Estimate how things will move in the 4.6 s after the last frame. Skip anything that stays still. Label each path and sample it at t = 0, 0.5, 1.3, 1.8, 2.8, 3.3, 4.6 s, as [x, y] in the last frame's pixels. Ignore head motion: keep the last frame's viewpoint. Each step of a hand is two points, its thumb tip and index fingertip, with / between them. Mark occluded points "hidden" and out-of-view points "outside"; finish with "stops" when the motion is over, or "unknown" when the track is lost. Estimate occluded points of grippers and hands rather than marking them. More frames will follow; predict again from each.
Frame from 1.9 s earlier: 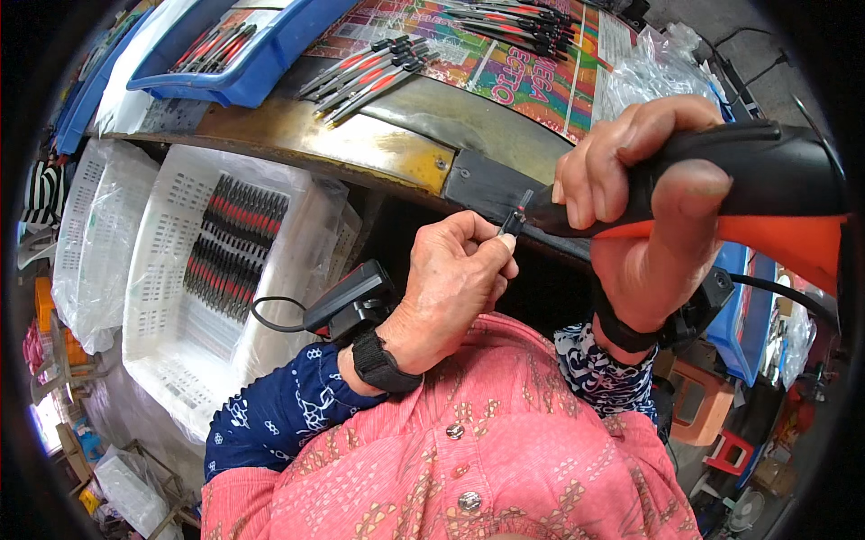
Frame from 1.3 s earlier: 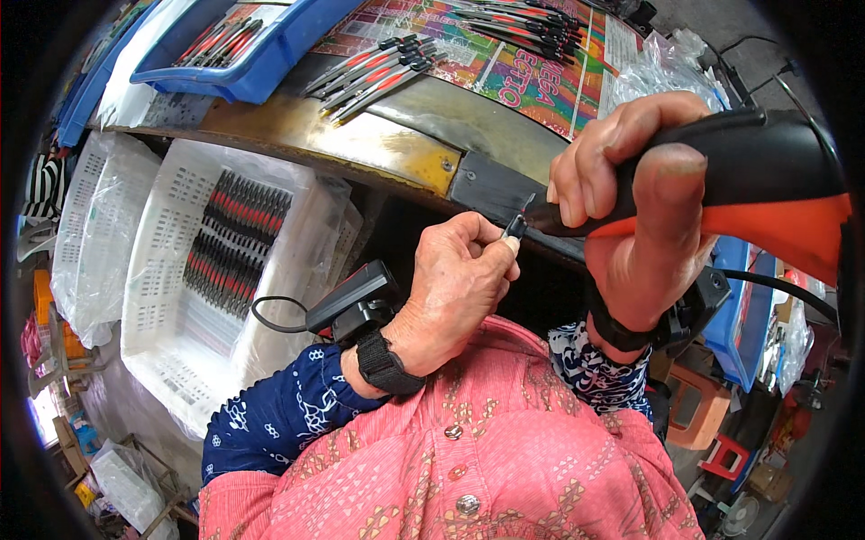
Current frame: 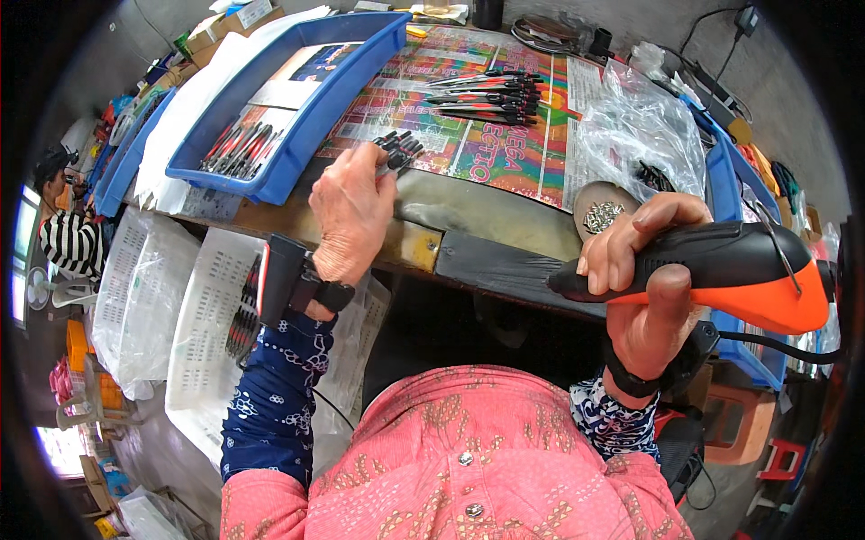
black and orange electric screwdriver: [705, 267] [716, 258] [716, 240] [717, 252] [661, 291] [627, 272] [600, 256]
black and red drawing compass: [376, 171] [382, 165] hidden hidden [373, 224] stops
black and red drawing compass: hidden hidden [480, 78] [467, 71] [476, 329] [486, 316] [488, 311]
left hand: [388, 174]/[378, 159] [398, 173]/[394, 159] [486, 104]/[490, 91] [481, 71]/[476, 61] [488, 300]/[491, 302] [495, 298]/[494, 303] [497, 301]/[495, 307]
right hand: [684, 274]/[643, 210] [680, 264]/[650, 217] [688, 240]/[657, 214] [699, 252]/[662, 215] [643, 315]/[595, 214] [627, 295]/[570, 199] [584, 274]/[547, 209]

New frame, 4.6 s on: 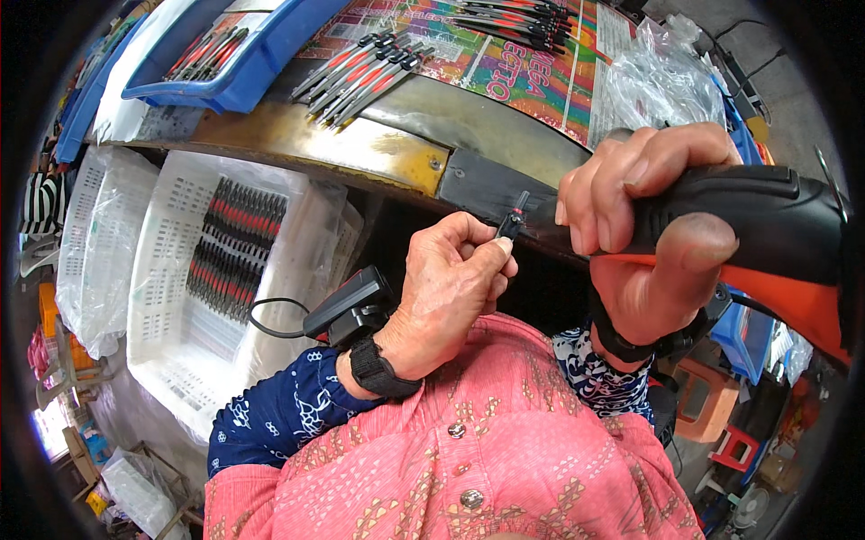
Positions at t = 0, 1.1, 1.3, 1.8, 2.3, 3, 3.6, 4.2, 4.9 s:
black and orange electric screwdriver: [723, 223] [736, 241] [727, 225] [718, 206] [709, 177] [752, 222] [784, 269] [781, 243] [772, 230]
black and red drawing compass: [496, 251] [497, 250] [496, 250] [496, 251] [496, 250] [490, 252] [343, 59] hidden hidden
left hand: [509, 240]/[504, 247] [509, 239]/[503, 244] [509, 240]/[503, 245] [507, 244]/[506, 245] [510, 242]/[502, 248] [505, 241]/[497, 238] [365, 62]/[356, 49] [489, 29]/[492, 19] [508, 34]/[510, 19]
right hand: [738, 248]/[633, 140] [787, 306]/[645, 123] [781, 286]/[641, 113] [758, 239]/[618, 125] [716, 212]/[599, 111] [729, 241]/[633, 120] [790, 289]/[722, 187] [773, 238]/[720, 184] [764, 221]/[715, 176]

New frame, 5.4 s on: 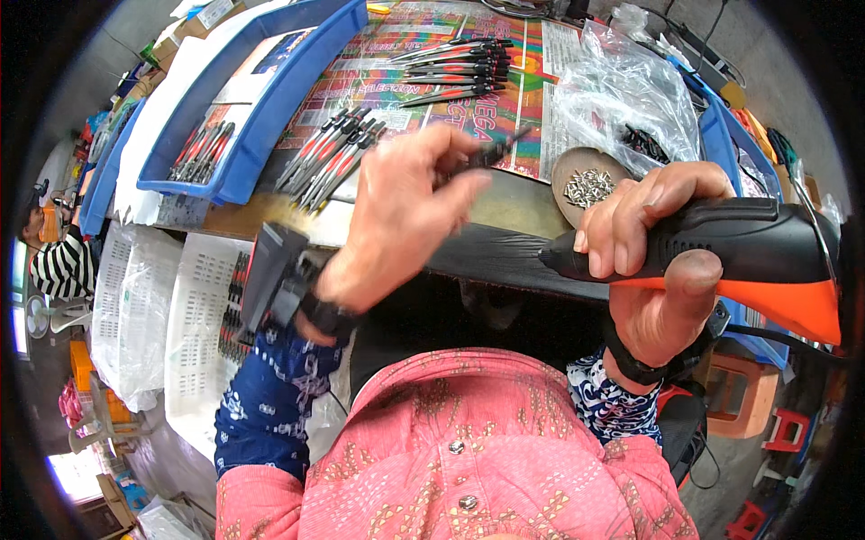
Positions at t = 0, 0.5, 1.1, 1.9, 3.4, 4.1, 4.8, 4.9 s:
black and orange electric screwdriver: [714, 250] [666, 299] [610, 271] [584, 238] [533, 246] [522, 202] [532, 209] [550, 214]
black and red drawing compass: [453, 169] [448, 308] [461, 301] [463, 296] stops
left hand: [480, 181]/[473, 162] [460, 291]/[462, 289] [470, 283]/[469, 289] [469, 294]/[470, 298] [471, 285]/[471, 294] stops
right hand: [720, 263]/[648, 181] [643, 340]/[579, 197] [611, 315]/[538, 179] [531, 262]/[512, 197] [515, 306]/[488, 162] [482, 240]/[466, 176] [439, 272]/[457, 177] [451, 268]/[471, 173]

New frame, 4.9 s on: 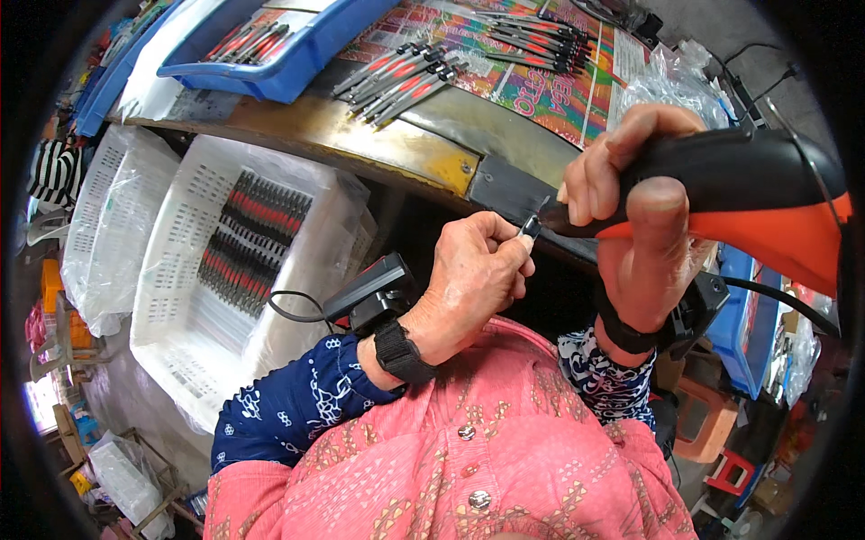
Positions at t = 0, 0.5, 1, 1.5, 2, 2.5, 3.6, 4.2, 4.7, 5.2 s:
black and orange electric screwdriver: [716, 186] [750, 245] [742, 243] [713, 231] [687, 216] [687, 201] [664, 165] [661, 177] [681, 187] [743, 212]
black and red drawing compass: [519, 250] [387, 95] hidden hidden hidden hidden hidden hidden hidden hidden
bunch of black and red drawing compasses: [397, 81] [397, 81] [401, 70] [399, 74] [450, 59] [262, 155] [203, 315] [200, 314] hidden hidden
left hand: [531, 240]/[525, 251] [431, 108]/[397, 73] [433, 100]/[390, 68] [438, 90]/[392, 69] [462, 79]/[445, 54] [357, 168]/[326, 125] [209, 306]/[206, 306] [217, 315]/[206, 316] [155, 260]/[155, 252] [425, 49]/[425, 36]
right hand: [676, 195]/[620, 131] [755, 257]/[701, 187] [751, 248]/[696, 193] [731, 234]/[686, 184] [736, 207]/[695, 181] [731, 192]/[696, 163] [714, 127]/[676, 115] [711, 141]/[678, 124] [732, 184]/[686, 147] [761, 217]/[713, 173]

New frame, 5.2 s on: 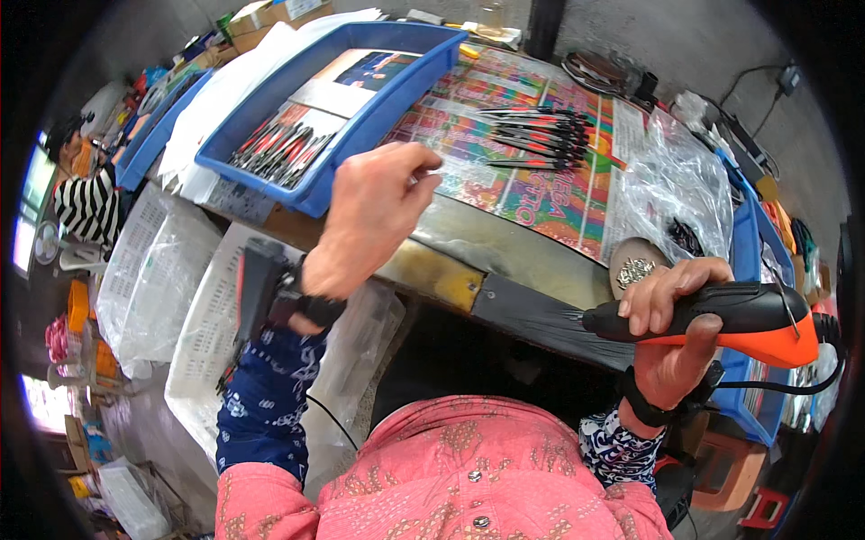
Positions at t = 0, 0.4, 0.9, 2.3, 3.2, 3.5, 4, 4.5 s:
black and orange electric screwdriver: [710, 316] [730, 319] [740, 318] [682, 363] [665, 351] [660, 349] [651, 340] [659, 337]
black and red drawing compass: [530, 165] [530, 165] [529, 152] [507, 354] [512, 351] stops
left hand: [433, 174]/[433, 159] [543, 165]/[543, 151] [547, 164]/[544, 153] [521, 340]/[519, 344] stops
right hand: [721, 326]/[688, 276] [719, 329]/[701, 286] [739, 327]/[703, 283] [693, 395]/[632, 293] [695, 382]/[624, 288] [687, 373]/[620, 286] [625, 362]/[600, 285] [645, 368]/[604, 266]

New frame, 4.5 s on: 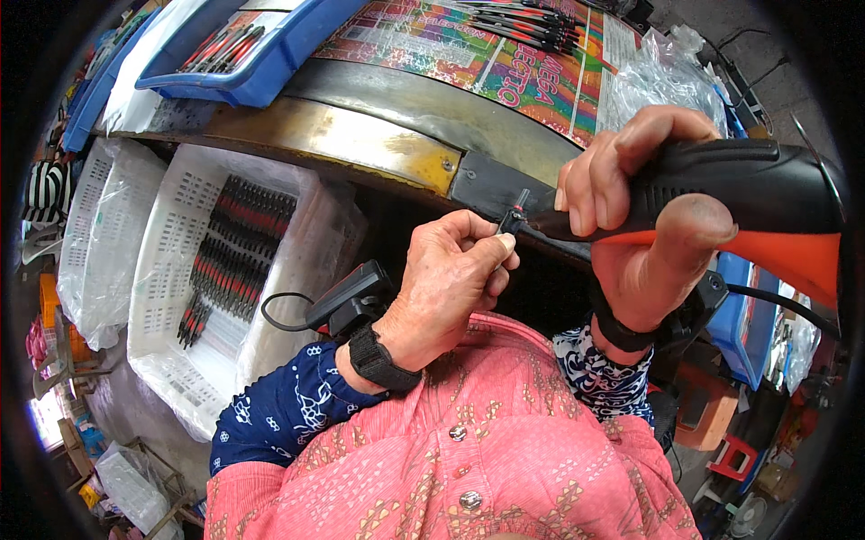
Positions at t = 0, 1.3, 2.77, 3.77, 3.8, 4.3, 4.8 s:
black and orange electric screwdriver: [720, 200] [697, 175] [785, 269] [770, 246] [770, 244] [767, 232] [768, 229]
black and red drawing compass: [499, 246] [492, 245] [449, 172] [401, 87] [400, 84] [380, 53] [380, 53]
left hand: [511, 239]/[507, 242] [510, 243]/[505, 244] [467, 176]/[457, 150] [503, 21]/[502, 10] [510, 20]/[510, 10] [526, 22]/[529, 13] [525, 27]/[526, 16]
right hand: [732, 222]/[626, 121] [726, 198]/[604, 109] [796, 300]/[710, 173] [716, 239]/[727, 187] [716, 239]/[728, 187] [749, 228]/[709, 185] [748, 221]/[711, 181]

